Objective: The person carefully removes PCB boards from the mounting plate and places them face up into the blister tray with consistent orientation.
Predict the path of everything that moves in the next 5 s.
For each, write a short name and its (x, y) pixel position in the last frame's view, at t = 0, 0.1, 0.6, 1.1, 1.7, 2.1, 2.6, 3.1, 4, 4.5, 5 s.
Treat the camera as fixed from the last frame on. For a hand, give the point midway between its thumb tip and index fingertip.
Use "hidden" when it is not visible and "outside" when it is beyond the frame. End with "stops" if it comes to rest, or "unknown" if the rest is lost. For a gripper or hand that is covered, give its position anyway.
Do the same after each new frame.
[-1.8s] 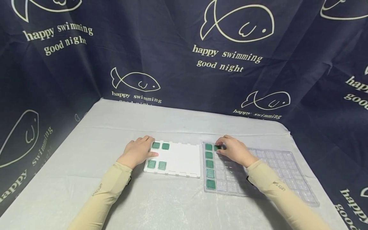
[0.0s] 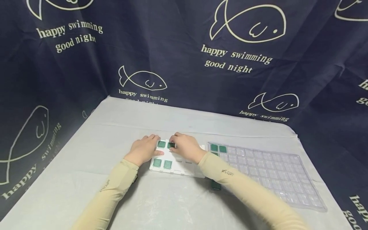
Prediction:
small green square PCB: (171, 145) (171, 145) (171, 145) (171, 145) (173, 146) (175, 149) (180, 152) (193, 153) (220, 156) (225, 158) (224, 157)
right hand: (173, 147) (172, 147) (173, 146) (173, 146) (175, 147) (177, 150) (183, 153) (195, 155) (222, 158) (228, 158) (228, 158)

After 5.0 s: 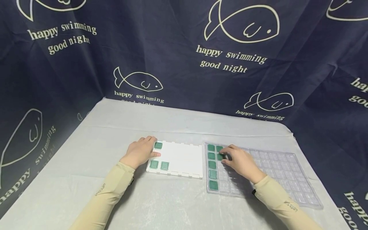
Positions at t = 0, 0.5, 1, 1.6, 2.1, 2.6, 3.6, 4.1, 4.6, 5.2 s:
small green square PCB: (158, 146) (158, 146) (158, 146) (158, 146) (158, 146) (158, 146) (158, 146) (159, 145) (160, 145) (167, 147)
right hand: (224, 157) (225, 158) (225, 158) (219, 155) (205, 150) (182, 145) (160, 147) (162, 147) (163, 147) (169, 149)

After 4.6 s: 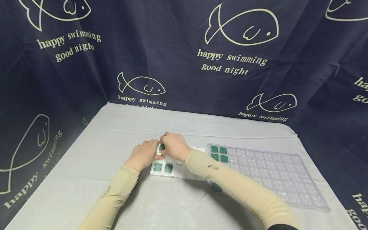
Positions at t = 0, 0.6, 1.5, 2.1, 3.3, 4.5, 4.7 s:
small green square PCB: (163, 147) (170, 150) (190, 152) (202, 154) (226, 166) stops
right hand: (166, 149) (172, 151) (192, 155) (204, 156) (228, 167) (227, 166) (226, 165)

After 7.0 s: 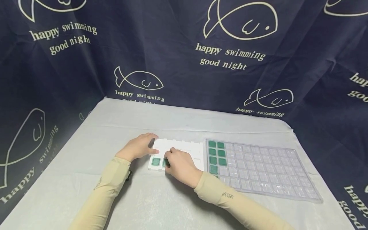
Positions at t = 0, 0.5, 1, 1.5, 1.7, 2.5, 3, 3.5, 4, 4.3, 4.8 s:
small green square PCB: (166, 163) (166, 163) (172, 164) (184, 164) (194, 164) (222, 170) stops
right hand: (171, 164) (170, 165) (176, 165) (187, 166) (196, 167) (224, 171) (226, 170) (226, 171) (223, 169) (214, 168) (197, 166)

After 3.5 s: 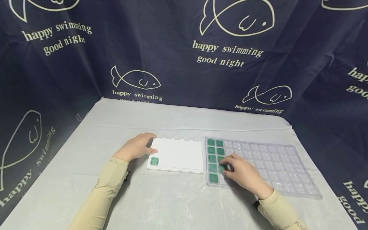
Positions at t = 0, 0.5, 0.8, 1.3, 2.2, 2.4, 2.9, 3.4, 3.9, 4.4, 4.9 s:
small green square PCB: (154, 161) (154, 161) (154, 161) (154, 161) (154, 161) (154, 161) (153, 162) (155, 160) (159, 162) (169, 165) (185, 170)
right hand: (225, 169) (222, 167) (213, 167) (196, 165) (162, 165) (158, 166) (159, 162) (156, 159) (164, 164) (173, 167) (187, 173)

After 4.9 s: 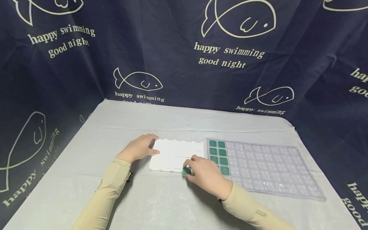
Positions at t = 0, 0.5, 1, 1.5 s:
small green square PCB: (187, 171) (207, 174) (225, 177) (226, 181)
right hand: (189, 173) (210, 176) (227, 179) (229, 183)

